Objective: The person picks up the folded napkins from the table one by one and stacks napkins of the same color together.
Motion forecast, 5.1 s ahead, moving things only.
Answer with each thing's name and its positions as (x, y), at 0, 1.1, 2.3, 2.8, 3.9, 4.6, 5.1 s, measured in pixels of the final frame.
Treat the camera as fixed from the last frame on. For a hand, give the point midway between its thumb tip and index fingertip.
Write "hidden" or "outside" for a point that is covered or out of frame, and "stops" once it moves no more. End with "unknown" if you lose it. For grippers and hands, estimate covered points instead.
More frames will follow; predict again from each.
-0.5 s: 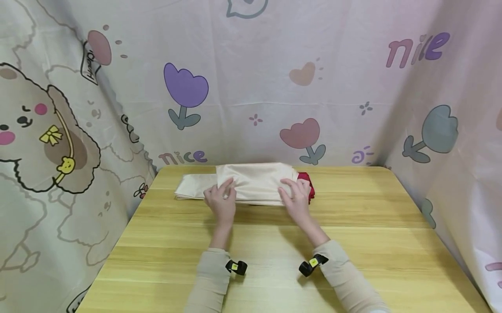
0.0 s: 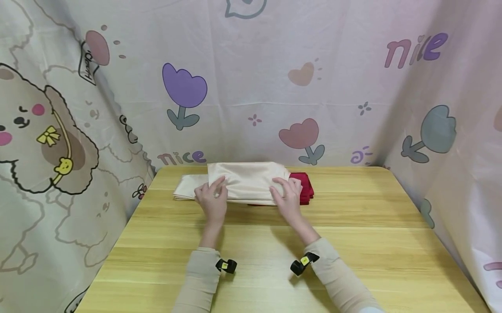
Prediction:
folded cream napkin: (248, 182) (229, 181) (216, 179) (213, 178) (210, 179) stops
left hand: (217, 182) (198, 180) (186, 179) (185, 176) (182, 177) stops
right hand: (267, 185) (246, 186) (232, 185) (229, 182) (224, 183) stops

